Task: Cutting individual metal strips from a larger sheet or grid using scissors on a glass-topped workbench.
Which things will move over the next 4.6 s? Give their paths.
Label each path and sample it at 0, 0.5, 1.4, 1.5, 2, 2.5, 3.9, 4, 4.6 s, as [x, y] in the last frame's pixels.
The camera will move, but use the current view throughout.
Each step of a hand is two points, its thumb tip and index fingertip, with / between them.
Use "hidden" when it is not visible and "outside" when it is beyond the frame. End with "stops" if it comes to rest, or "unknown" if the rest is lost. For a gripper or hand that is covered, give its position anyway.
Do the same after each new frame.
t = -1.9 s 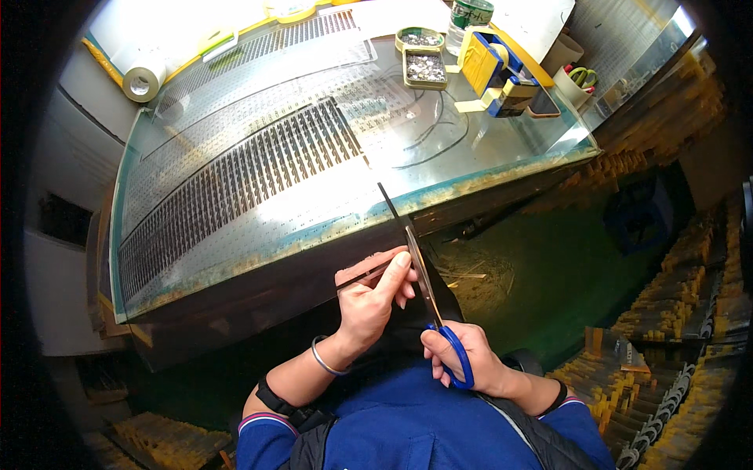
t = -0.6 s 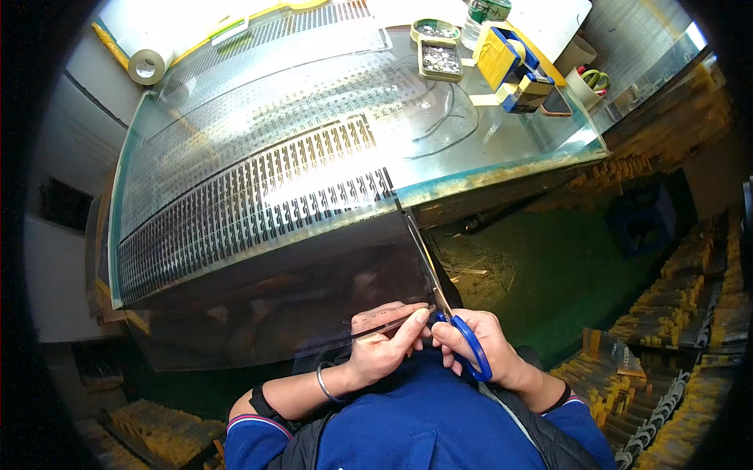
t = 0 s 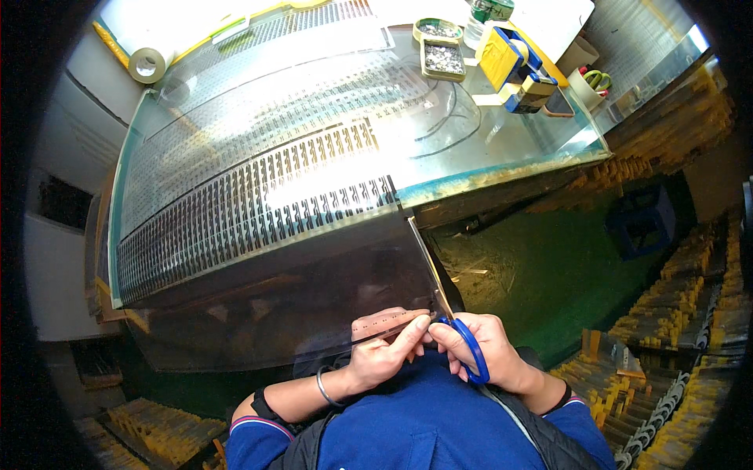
blue-handled scissors: [447, 310] [444, 322] [441, 317] [440, 317] [439, 316] [445, 313] [444, 305] [450, 301] [449, 170]
transparent sheet with black grid pattern: [271, 242] [241, 211] [247, 214] [247, 214] [257, 221] [269, 230] [269, 232] [268, 231] [167, 190]
left hand: [423, 323]/[430, 317] [364, 265]/[379, 270] [391, 269]/[393, 276] [392, 270]/[395, 277] [404, 282]/[410, 285] [421, 300]/[425, 306] [424, 307]/[436, 317] [421, 308]/[432, 318] [131, 85]/[190, 89]
right hand: [433, 328]/[436, 350] [438, 344]/[451, 354] [428, 342]/[445, 359] [427, 343]/[447, 358] [425, 336]/[449, 346] [428, 328]/[448, 342] [430, 331]/[432, 333] [437, 324]/[438, 327] [388, 227]/[408, 216]

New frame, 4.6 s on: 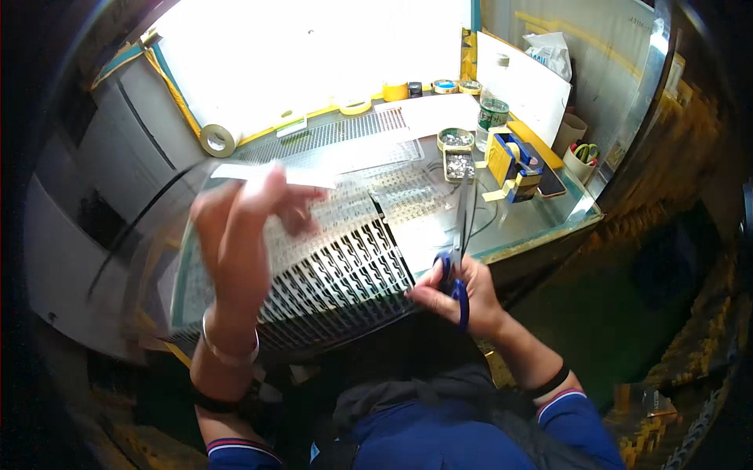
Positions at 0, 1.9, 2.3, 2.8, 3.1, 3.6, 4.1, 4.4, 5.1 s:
blue-handled scissors: [456, 253] [454, 364] [459, 363] [460, 362] [460, 357] [463, 356] [465, 364] stops
transparent sheet with black grid pattern: [282, 253] [318, 282] [323, 289] [323, 301] [327, 308] [323, 294] [310, 279] [310, 280] [318, 284]
left hand: [287, 193]/[315, 203] [430, 327]/[437, 328] [432, 340]/[438, 342] [436, 355]/[441, 362] [440, 366]/[446, 374] [430, 356]/[439, 361] [400, 323]/[413, 330] [405, 326]/[413, 333] [421, 330]/[426, 336]
right hand: [417, 292]/[431, 285] [443, 379]/[452, 397] [446, 378]/[457, 393] [448, 378]/[456, 392] [448, 372]/[453, 387] [450, 370]/[455, 387] [462, 384]/[470, 394] [464, 378]/[471, 392] [448, 382]/[467, 394]

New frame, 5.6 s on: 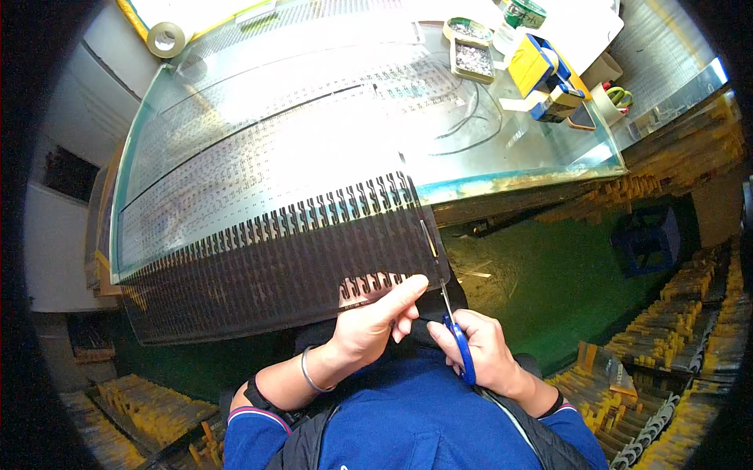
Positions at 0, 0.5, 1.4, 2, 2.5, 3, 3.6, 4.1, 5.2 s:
blue-handled scissors: [449, 311] [453, 310] [457, 306] [515, 282] [499, 279] [490, 281] [446, 306] [461, 298] [453, 310]
transparent sheet with black grid pattern: [273, 209] [280, 220] [290, 228] [252, 203] [165, 208] [224, 159] [251, 167] [273, 163] [280, 176]
left hand: [417, 283]/[418, 293] [426, 297]/[432, 306] [438, 315]/[442, 325] [185, 289]/[195, 284] [85, 227]/[83, 206] [213, 90]/[238, 65] [373, 279]/[390, 277] [409, 233]/[418, 228] [430, 249]/[434, 241]
right hand: [431, 333]/[456, 345] [433, 326]/[453, 344] [438, 324]/[449, 332] [499, 292]/[487, 312] [483, 292]/[476, 311] [472, 300]/[466, 313] [453, 337]/[431, 347] [495, 300]/[450, 359] [440, 327]/[439, 351]

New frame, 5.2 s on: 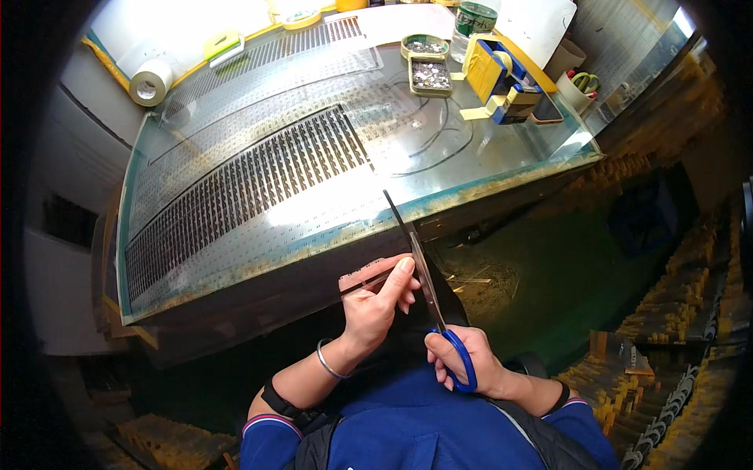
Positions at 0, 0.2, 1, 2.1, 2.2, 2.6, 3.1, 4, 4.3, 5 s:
transparent sheet with black grid pattern: [262, 216] [262, 221] [267, 242] [243, 231] [243, 233] [243, 233] [243, 235] [256, 240] [265, 247] [275, 255]
left hand: [408, 266]/[412, 257] [405, 273]/[410, 266] [412, 306]/[417, 301] [377, 286]/[386, 281] [369, 280]/[382, 280] [368, 277]/[376, 286] [378, 279]/[383, 288] [398, 293]/[403, 300] [408, 305]/[413, 310] [424, 324]/[429, 334]
right hand: [427, 337]/[432, 360] [427, 339]/[435, 360] [428, 343]/[436, 359] [439, 349]/[452, 360] [438, 351]/[451, 362] [442, 350]/[453, 360] [438, 348]/[446, 365] [419, 348]/[446, 356] [421, 341]/[445, 349] [429, 336]/[446, 341]

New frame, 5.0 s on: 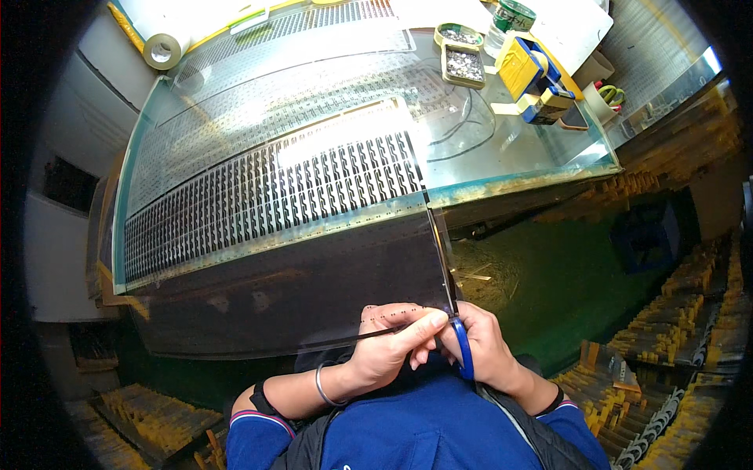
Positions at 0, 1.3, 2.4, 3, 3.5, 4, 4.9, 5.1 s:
blue-handled scissors: [454, 309] [480, 195] [437, 212] [474, 300] [456, 301] [446, 316] [450, 318] [452, 318]
transparent sheet with black grid pattern: [289, 230] [276, 251] [263, 181] [264, 194] [261, 195] [266, 203] [274, 226] [276, 229]
left hand: [437, 316]/[440, 328] [429, 357]/[427, 365] [414, 321]/[408, 320] [409, 251]/[416, 247] [407, 252]/[415, 249] [419, 262]/[427, 261] [423, 298]/[427, 293] [423, 303]/[429, 303]
right hand: [437, 329]/[452, 335] [474, 222]/[480, 197] [407, 254]/[421, 249] [499, 315]/[446, 335] [489, 301]/[439, 357] [435, 335]/[431, 354] [435, 334]/[439, 352] [436, 336]/[439, 353]

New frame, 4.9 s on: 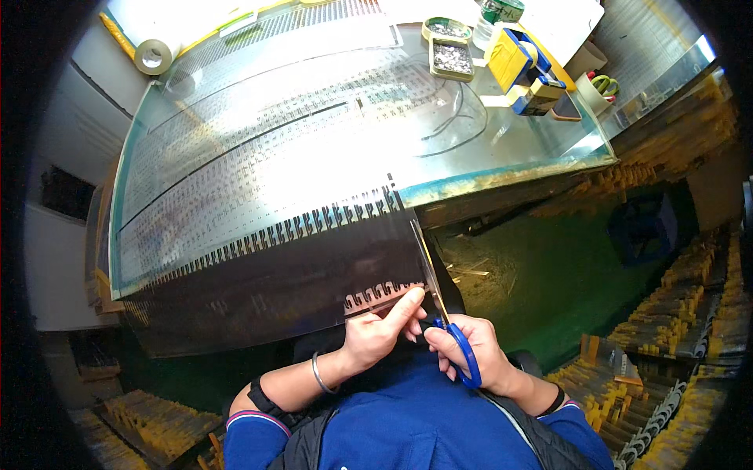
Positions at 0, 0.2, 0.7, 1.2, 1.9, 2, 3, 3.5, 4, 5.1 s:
blue-handled scissors: [444, 315] [445, 315] [446, 310] [456, 313] [445, 310] [445, 310] [440, 312] [447, 306] [450, 306] [474, 192]
transparent sheet with black grid pattern: [264, 227] [266, 230] [274, 239] [261, 222] [245, 205] [245, 204] [264, 220] [278, 232] [282, 235] [284, 237]
left hand: [415, 295]/[420, 290] [415, 300]/[422, 300] [420, 318]/[430, 323] [405, 300]/[413, 300] [380, 264]/[387, 271] [381, 264]/[388, 271] [408, 284]/[409, 296] [423, 307]/[428, 324] [427, 313]/[433, 328] [428, 341]/[427, 356]
right hand: [428, 332]/[433, 350] [429, 334]/[433, 351] [434, 323]/[429, 343] [437, 329]/[446, 350] [446, 336]/[453, 352] [447, 337]/[454, 353] [422, 333]/[444, 345] [429, 327]/[438, 329] [430, 326]/[439, 331] [465, 214]/[482, 205]

